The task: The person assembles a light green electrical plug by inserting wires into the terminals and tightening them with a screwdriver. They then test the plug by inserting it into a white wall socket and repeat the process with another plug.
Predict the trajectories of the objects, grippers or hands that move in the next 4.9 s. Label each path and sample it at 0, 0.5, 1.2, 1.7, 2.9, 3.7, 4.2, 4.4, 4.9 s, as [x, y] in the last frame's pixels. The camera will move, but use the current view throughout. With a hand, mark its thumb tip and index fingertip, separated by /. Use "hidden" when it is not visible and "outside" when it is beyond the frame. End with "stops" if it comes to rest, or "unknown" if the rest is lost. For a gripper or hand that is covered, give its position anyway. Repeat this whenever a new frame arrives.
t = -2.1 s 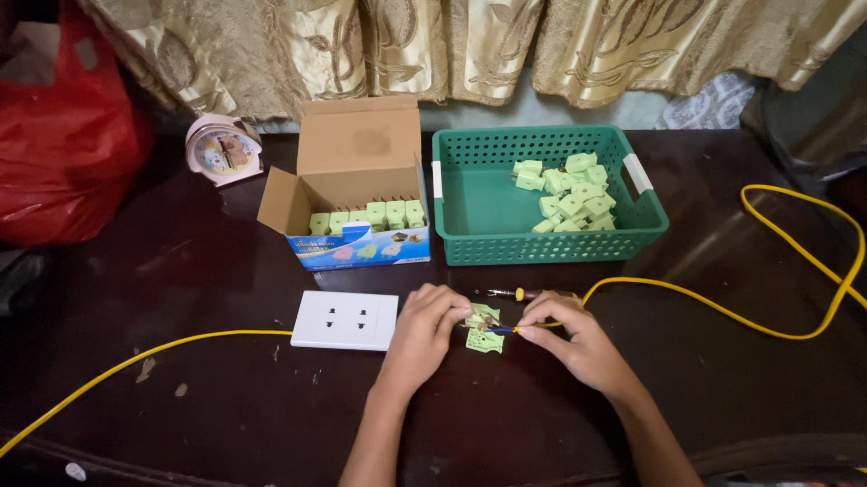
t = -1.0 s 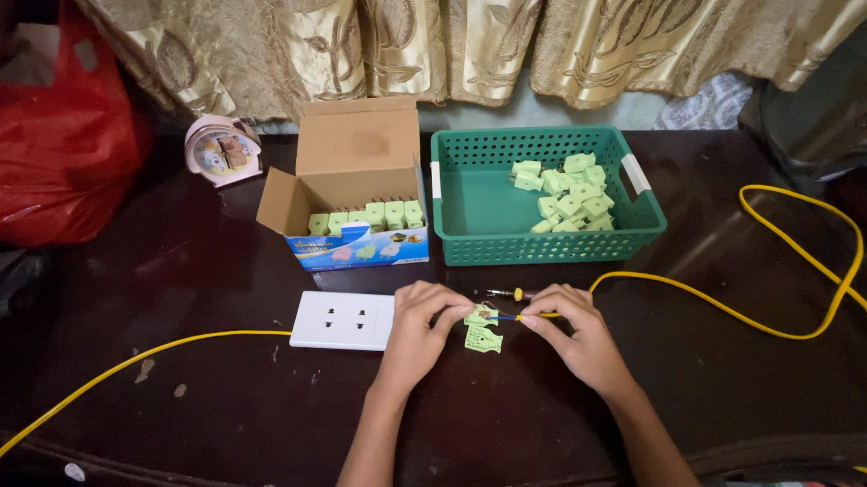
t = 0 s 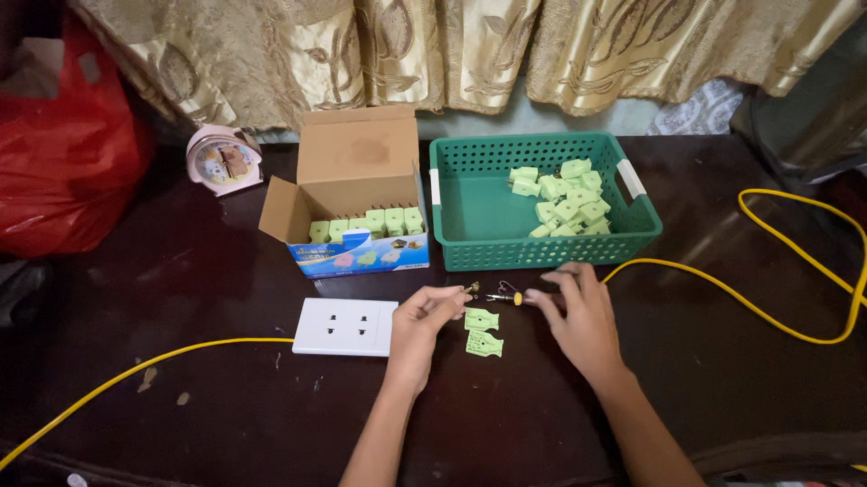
left hand: [460, 301]/[462, 287] [460, 298]/[459, 280] [451, 299]/[464, 289] [478, 295]/[475, 288] [466, 300]/[463, 300] [465, 289]/[463, 272] [475, 295]/[473, 282] [478, 298]/[476, 286] [478, 301]/[480, 292]
right hand: [532, 295]/[546, 282] [527, 301]/[528, 297] [514, 302]/[510, 290] [507, 302]/[504, 290] [510, 301]/[506, 292] [502, 307]/[508, 289] [507, 301]/[506, 286] [502, 312]/[505, 294] [506, 307]/[505, 297]

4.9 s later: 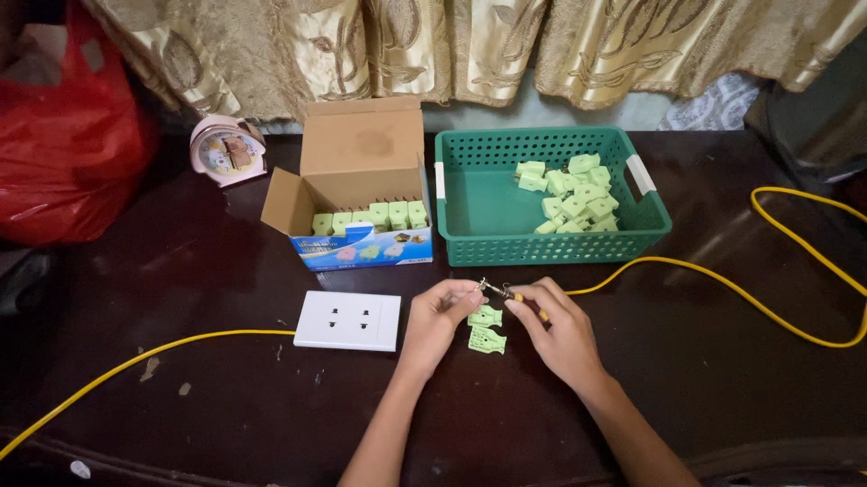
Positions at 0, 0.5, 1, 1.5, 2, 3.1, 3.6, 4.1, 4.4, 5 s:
right hand: [510, 305]/[509, 294] [506, 314]/[520, 302] [504, 313]/[518, 301] [509, 311]/[526, 303] [508, 306]/[517, 295] [505, 313]/[511, 292] [506, 307]/[504, 299] [510, 303]/[503, 299] [516, 300]/[503, 306] [514, 298]/[502, 296]

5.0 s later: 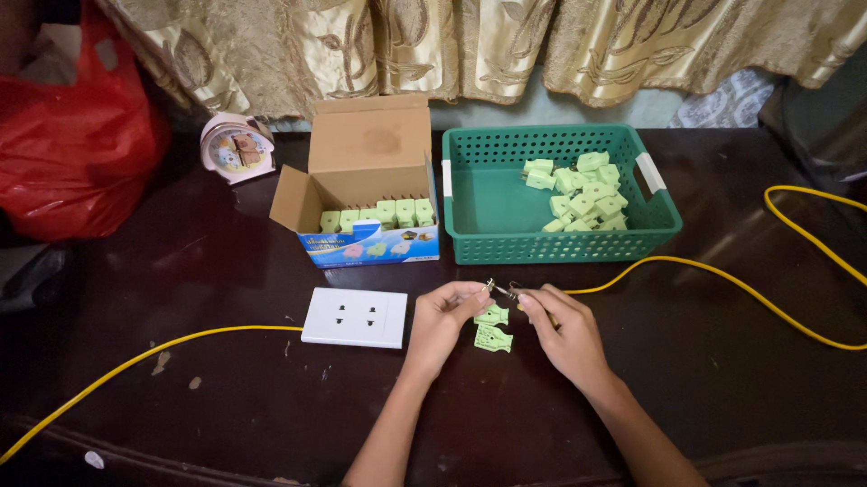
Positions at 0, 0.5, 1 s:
right hand: [522, 297]/[509, 294] [513, 315]/[528, 303] [508, 318]/[520, 293]

